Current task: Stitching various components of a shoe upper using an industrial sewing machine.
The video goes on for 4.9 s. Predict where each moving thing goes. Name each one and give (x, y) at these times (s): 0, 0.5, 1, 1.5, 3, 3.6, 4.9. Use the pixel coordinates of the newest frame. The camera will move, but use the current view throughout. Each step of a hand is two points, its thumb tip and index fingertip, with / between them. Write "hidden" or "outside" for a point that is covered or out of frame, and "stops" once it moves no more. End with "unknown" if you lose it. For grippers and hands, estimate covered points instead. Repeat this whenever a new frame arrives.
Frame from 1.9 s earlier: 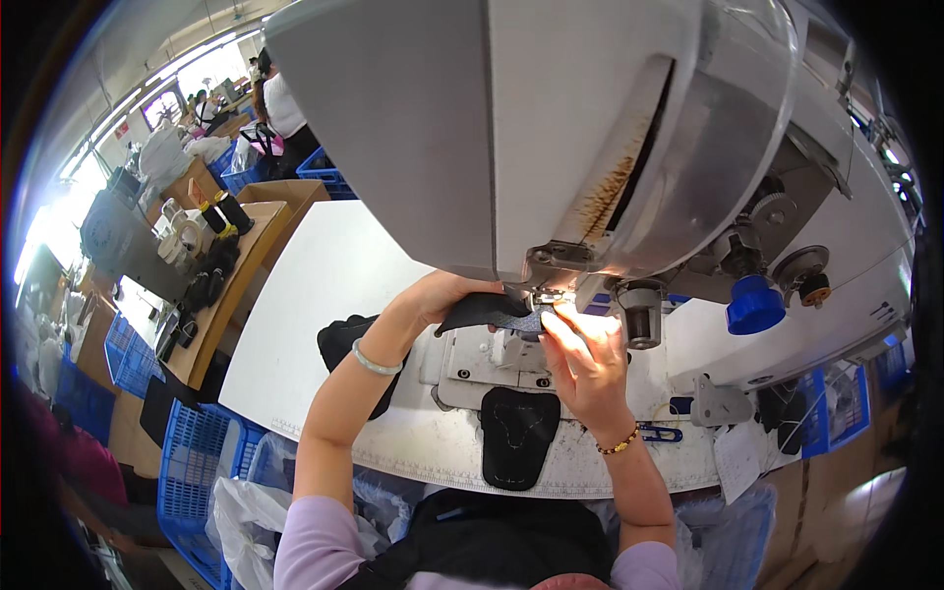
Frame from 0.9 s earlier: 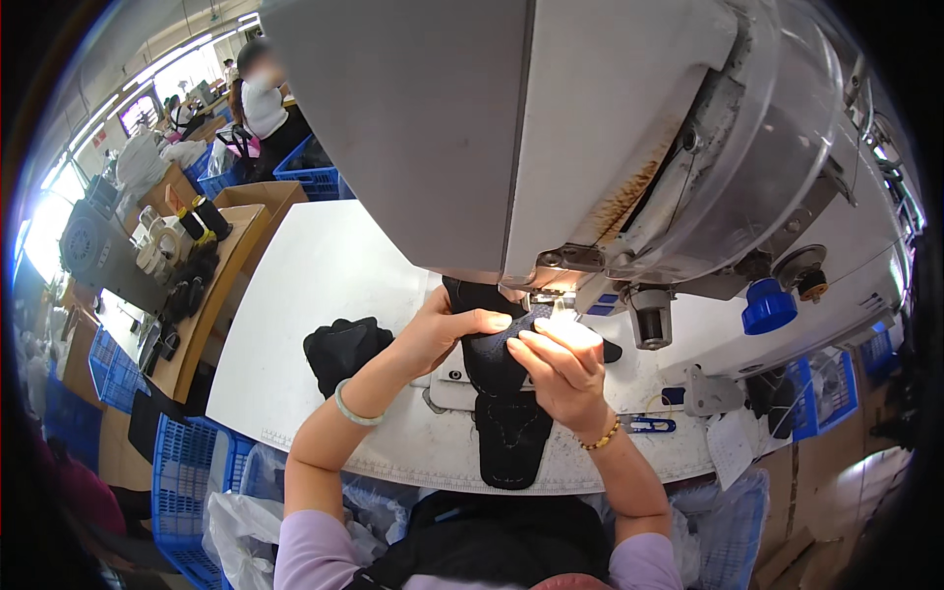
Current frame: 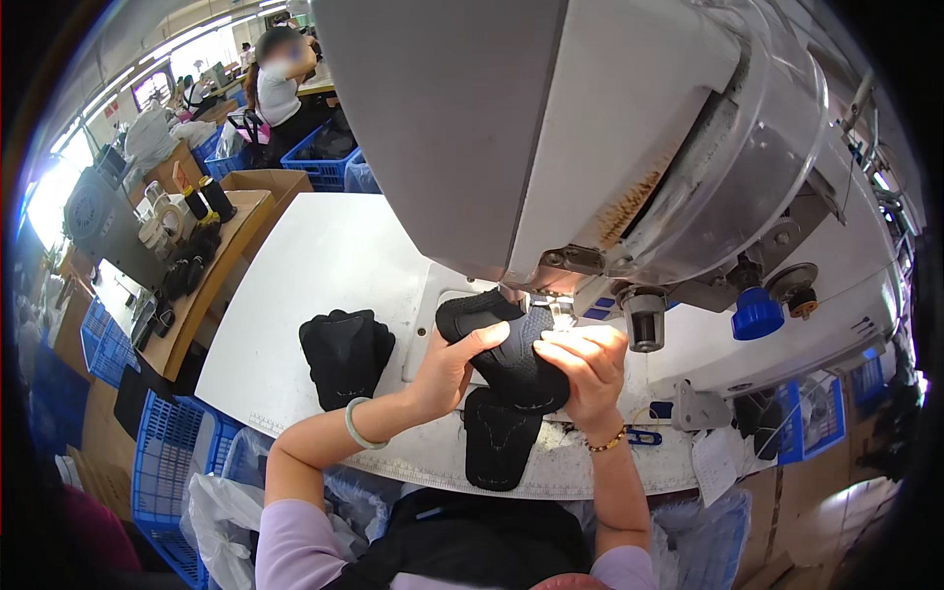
black mesh shoe tongue with patch: (507, 348) (525, 353) (519, 342) (517, 342) (368, 350) stops
black mesh shoe tongue: (500, 441) (500, 441) (500, 441) (500, 441) (508, 433) (524, 406) (499, 379)
small black T-shaped patch: hidden hidden hidden hidden (537, 449) (526, 379) (494, 337)
left hand: (500, 328)/(507, 317) (522, 342)/(523, 326) (510, 320)/(511, 309) (492, 305)/(506, 304) (489, 420)/(482, 400) (526, 389)/(529, 379) (475, 326)/(491, 325)
right hand: (544, 364)/(541, 348) (557, 357)/(561, 333) (566, 350)/(558, 334) (569, 354)/(557, 338) (543, 441)/(543, 434) (535, 386)/(556, 382) (523, 384)/(505, 361)

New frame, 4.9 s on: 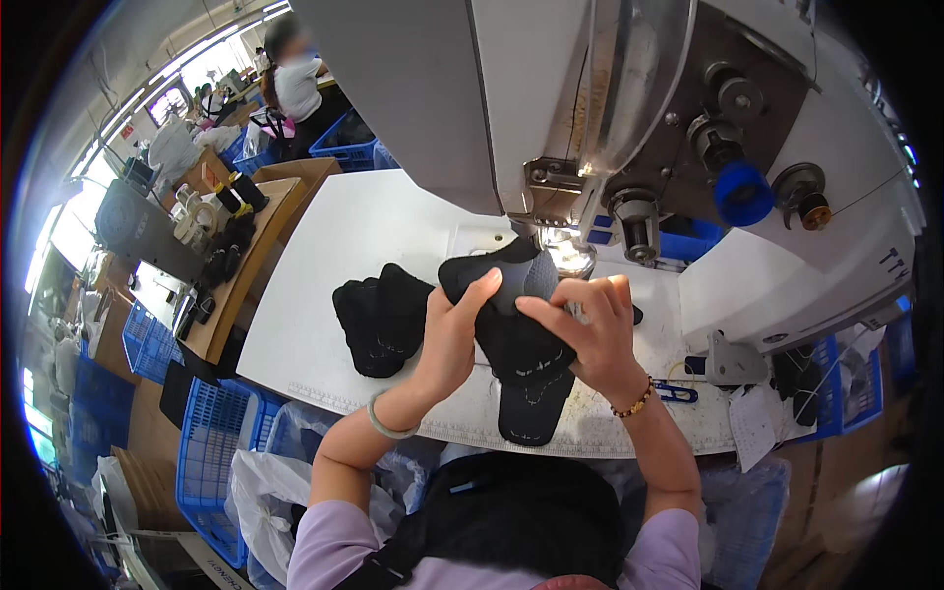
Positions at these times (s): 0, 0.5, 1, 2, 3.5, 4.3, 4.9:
black mesh shoe tongue: (510, 313) (533, 284) (528, 279) (528, 265) (538, 269) (520, 272) (524, 270)
small black T-shaped patch: (515, 285) (532, 269) (536, 274) (533, 261) (507, 272) (529, 292) (529, 285)
left hand: (496, 274)/(512, 274) (519, 244)/(530, 252) (525, 255)/(534, 262) (522, 245)/(531, 261) (490, 234)/(510, 242) (521, 275)/(525, 266) (477, 278)/(480, 271)
right hand: (547, 332)/(525, 306) (552, 311)/(553, 276) (550, 319)/(547, 278) (585, 313)/(563, 283) (599, 272)/(608, 267) (588, 298)/(601, 287) (573, 307)/(565, 299)

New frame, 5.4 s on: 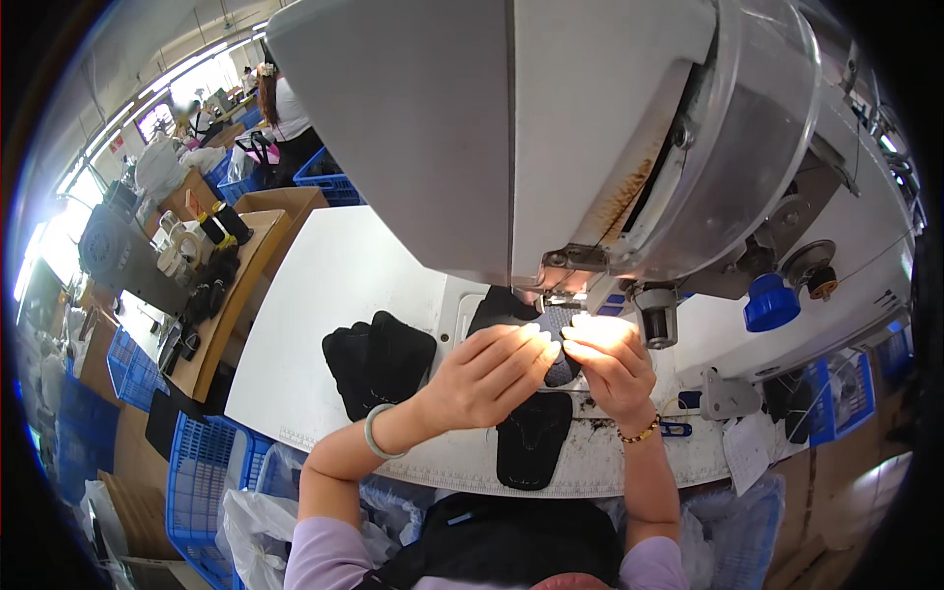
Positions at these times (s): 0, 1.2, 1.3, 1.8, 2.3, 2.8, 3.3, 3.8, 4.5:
black mesh shoe tongue: (531, 330) (532, 326) (530, 326) (539, 326) (538, 320) (540, 319) (538, 353) (535, 348) (528, 330)
small black T-shaped patch: (537, 327) hidden hidden hidden hidden hidden (536, 352) (538, 341) hidden
left hand: (532, 368)/(548, 350) (503, 330)/(524, 311) (500, 328)/(521, 312) (500, 324)/(521, 316) (501, 332)/(523, 319) (504, 346)/(522, 328) (501, 367)/(526, 333) (505, 351)/(528, 321) (499, 328)/(516, 304)
right hand: (578, 353)/(574, 348) (553, 351)/(546, 331) (553, 347)/(548, 326) (548, 356)/(545, 345) (544, 352)/(547, 338) (557, 339)/(560, 319) (544, 380)/(548, 369) (556, 371)/(554, 365) (558, 355)/(548, 337)

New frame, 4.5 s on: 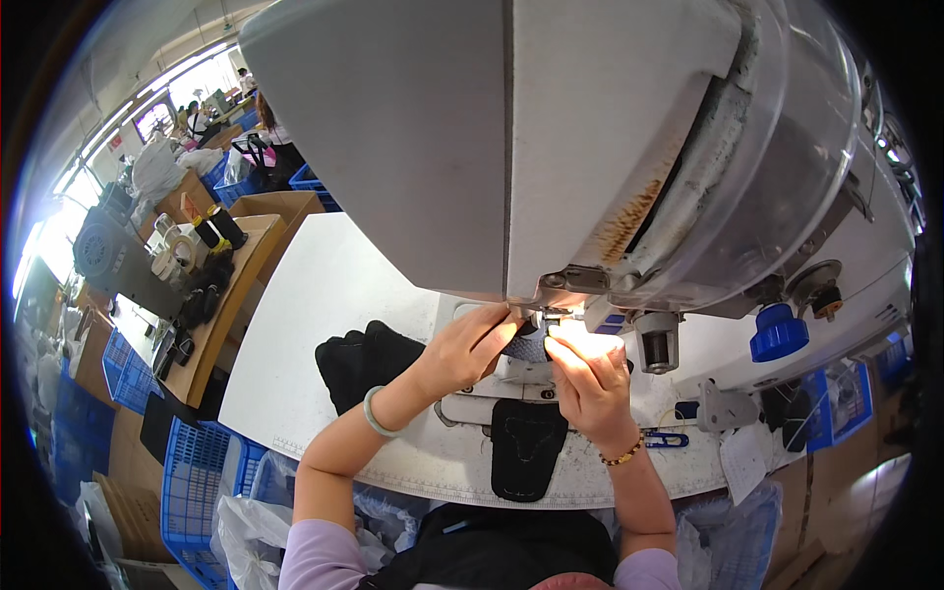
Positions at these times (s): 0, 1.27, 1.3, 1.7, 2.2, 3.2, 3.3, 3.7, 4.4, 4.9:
black mesh shoe tongue: (527, 342) (507, 349) (504, 346) (512, 353) (519, 355) (544, 356) (542, 356) (534, 360) (530, 352) (417, 351)
small black T-shaped patch: hidden hidden hidden (522, 330) (511, 351) (517, 345) (515, 343) (511, 328) (454, 335) (419, 339)
left hand: (497, 340)/(515, 316) (505, 312)/(519, 305) (504, 313)/(520, 307) (508, 325)/(520, 324) (497, 327)/(515, 333) (538, 357)/(539, 346) (536, 351)/(537, 340) (520, 332)/(530, 331) (505, 322)/(520, 316) (410, 325)/(410, 325)
right hand: (557, 367)/(546, 350) (542, 367)/(537, 352) (537, 370)/(530, 355) (540, 377)/(529, 358) (553, 381)/(539, 362) (581, 367)/(581, 345) (577, 369)/(580, 346) (582, 368)/(570, 353) (614, 355)/(607, 341) (661, 317)/(667, 300)

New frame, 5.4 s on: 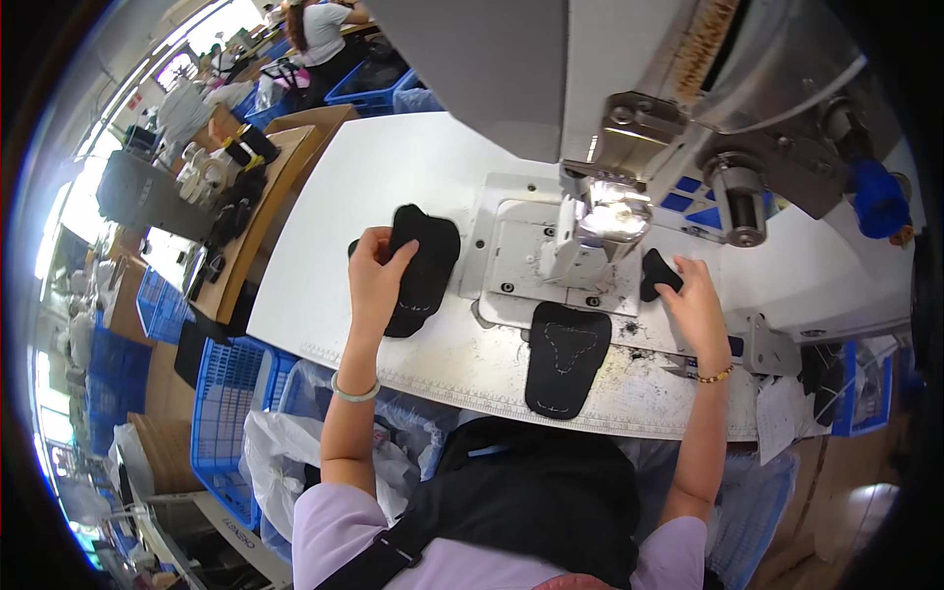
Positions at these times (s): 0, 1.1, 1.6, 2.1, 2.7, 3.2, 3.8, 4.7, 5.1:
black mesh shoe tongue: (422, 263) (393, 276) stops
black mesh shoe tongue: (566, 358) (565, 344) (578, 308) (577, 305) (576, 307) (557, 295) (573, 246) (571, 244) (579, 245)
small black T-shaped patch: (658, 274) (565, 353) (587, 287) (584, 282) (580, 283) (560, 267) (568, 218) stops
left hand: (409, 245)/(395, 238) (555, 321)/(546, 313) (582, 295)/(590, 278) (580, 291)/(589, 279) (574, 286)/(585, 283) (551, 266)/(563, 260) (558, 192)/(573, 195) (560, 202)/(573, 196) (558, 200)/(571, 196)
right hand: (664, 286)/(679, 263) (591, 359)/(595, 354) (603, 294)/(633, 289) (600, 282)/(634, 278) (605, 288)/(638, 272) (597, 322)/(576, 316) (592, 271)/(594, 235) (614, 281)/(597, 237) (624, 286)/(599, 249)

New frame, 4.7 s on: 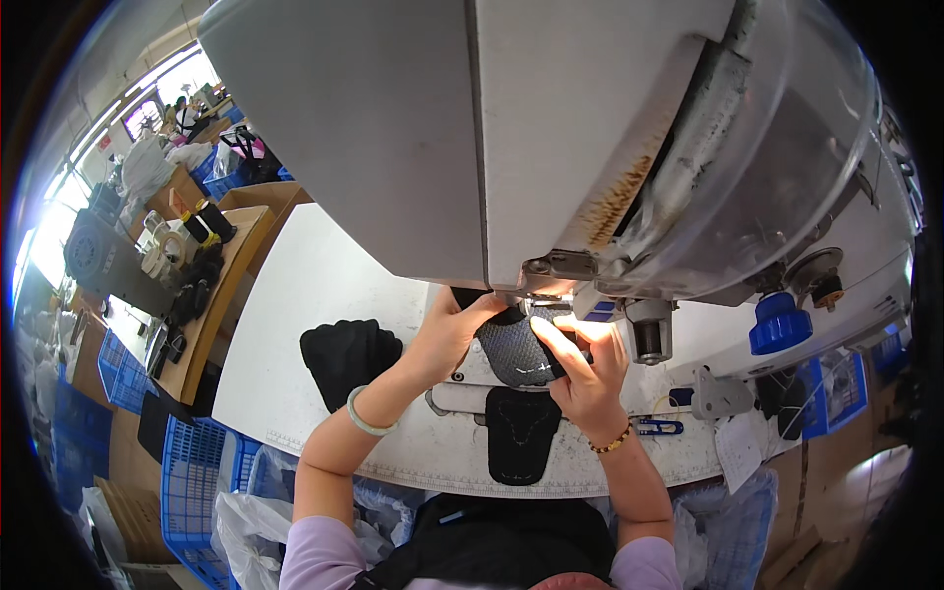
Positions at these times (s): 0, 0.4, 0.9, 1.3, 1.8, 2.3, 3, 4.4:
small black T-shaped patch: (507, 314) (508, 316) (497, 306) (477, 321) (487, 329) (498, 338) (514, 341) (528, 331)
left hand: (501, 298)/(512, 290) (498, 297)/(510, 291) (500, 300)/(510, 301) (504, 311)/(513, 307) (488, 320)/(501, 326) (500, 313)/(503, 292) (504, 322)/(509, 327) (500, 345)/(517, 327)
right hand: (556, 364)/(536, 329) (565, 368)/(539, 340) (590, 344)/(574, 326) (594, 332)/(596, 312) (581, 311)/(583, 305) (601, 310)/(613, 302) (543, 368)/(556, 349) (553, 364)/(544, 356)

